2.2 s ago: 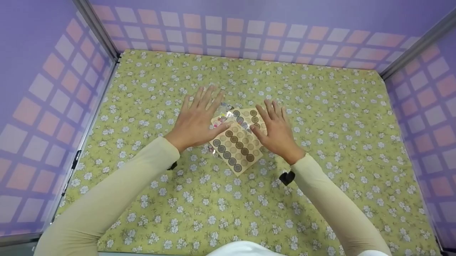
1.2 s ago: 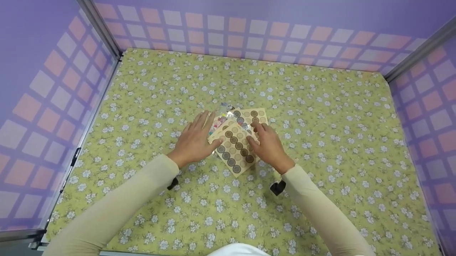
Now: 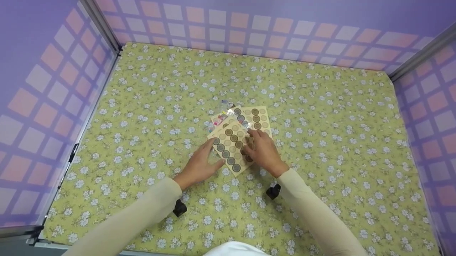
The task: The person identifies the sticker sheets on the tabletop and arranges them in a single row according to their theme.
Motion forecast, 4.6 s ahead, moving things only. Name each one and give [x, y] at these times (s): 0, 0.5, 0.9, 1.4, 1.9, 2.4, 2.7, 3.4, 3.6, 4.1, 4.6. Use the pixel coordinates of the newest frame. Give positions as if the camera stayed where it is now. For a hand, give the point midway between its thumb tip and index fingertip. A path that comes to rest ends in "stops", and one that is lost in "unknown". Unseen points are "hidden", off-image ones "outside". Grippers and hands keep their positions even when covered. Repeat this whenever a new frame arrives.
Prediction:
tan sheet of round stickers: [233, 146] [233, 146] [233, 146] [233, 145] [234, 144] [236, 141] [239, 139] [241, 130] [241, 130] [240, 127] [230, 112]
left hand: [218, 145] [218, 148] [219, 147] [217, 146] [215, 141] [215, 134] [213, 131] [219, 133] [221, 132] [220, 130] [211, 116]
right hand: [243, 135] [242, 137] [241, 138] [242, 136] [245, 132] [250, 130] [249, 132] [251, 131] [251, 131] [250, 127] [256, 125]

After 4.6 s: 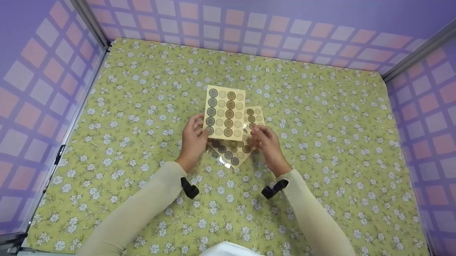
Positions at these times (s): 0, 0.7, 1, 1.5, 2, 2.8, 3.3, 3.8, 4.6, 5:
tan sheet of round stickers: [225, 114] [210, 88] [205, 84] [198, 79] [192, 73] [192, 77] [191, 80] stops
tan sheet of round stickers: [231, 147] [229, 139] [229, 139] [227, 135] [225, 135] [228, 131] [230, 128] [233, 131] [236, 115] [237, 110]
left hand: [206, 117] [193, 94] [188, 89] [181, 82] [177, 76] [177, 78] [175, 80] [178, 85] [181, 87] [187, 81]
right hand: [251, 125] [248, 131] [246, 132] [245, 132] [239, 137] [240, 134] [246, 132] [247, 130] [253, 127] [252, 124]

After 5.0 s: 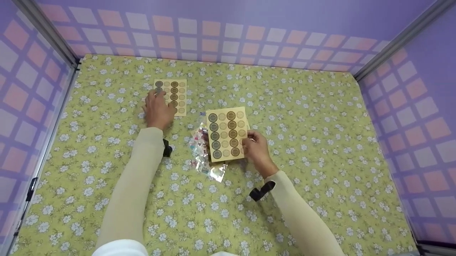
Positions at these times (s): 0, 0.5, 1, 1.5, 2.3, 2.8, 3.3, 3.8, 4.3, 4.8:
tan sheet of round stickers: [228, 134] [228, 131] [228, 128] [227, 127] [226, 125] [228, 125] [229, 132] stops
left hand: [168, 96] [178, 98] [187, 106] [196, 113] [208, 119] [211, 119] [212, 123] [211, 126] [208, 130] [210, 136]
right hand: [239, 135] [240, 131] [239, 130] [238, 128] [238, 128] [237, 124] [240, 117] stops

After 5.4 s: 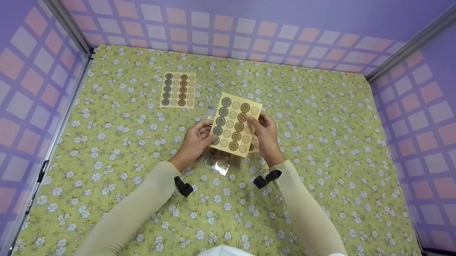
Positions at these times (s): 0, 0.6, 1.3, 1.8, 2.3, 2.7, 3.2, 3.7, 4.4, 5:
tan sheet of round stickers: [235, 125] [225, 109] [222, 94] [221, 90] [218, 83] [218, 83] [215, 84] [213, 83] [211, 85] [211, 90]
left hand: [215, 127] [206, 114] [203, 100] [203, 96] [201, 90] [201, 90] [199, 89] [198, 87] [197, 88] [198, 95]
right hand: [248, 111] [254, 111] [256, 115] [254, 119] [254, 122] [253, 124] [251, 127] [248, 129] stops

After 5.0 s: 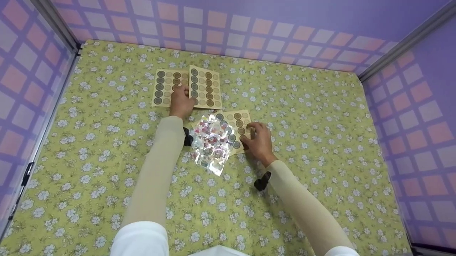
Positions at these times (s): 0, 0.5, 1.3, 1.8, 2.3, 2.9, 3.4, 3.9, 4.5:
tan sheet of round stickers: [236, 132] [236, 132] [241, 133] [247, 133] [256, 125] [264, 120] [275, 116] [266, 116] [248, 113]
left hand: [191, 93] [191, 89] [192, 96] [192, 99] [193, 99] [193, 98] [195, 99] [204, 97] [217, 105]
right hand: [241, 129] [241, 131] [250, 128] [256, 126] [266, 119] [274, 115] [286, 115] [279, 114] [261, 110]

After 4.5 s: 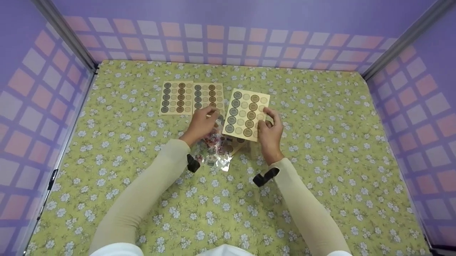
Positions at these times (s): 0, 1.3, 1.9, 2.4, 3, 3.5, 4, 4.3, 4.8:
tan sheet of round stickers: [247, 115] [251, 127] [246, 117] [244, 114] [245, 109] [244, 108] [247, 105] [249, 102] [248, 100]
left hand: [218, 110] [233, 126] [231, 119] [228, 118] [229, 113] [228, 112] [227, 112] [226, 119] [224, 135]
right hand: [259, 111] [265, 112] [259, 114] [255, 118] [253, 120] [253, 119] [256, 116] [257, 113] [257, 111]

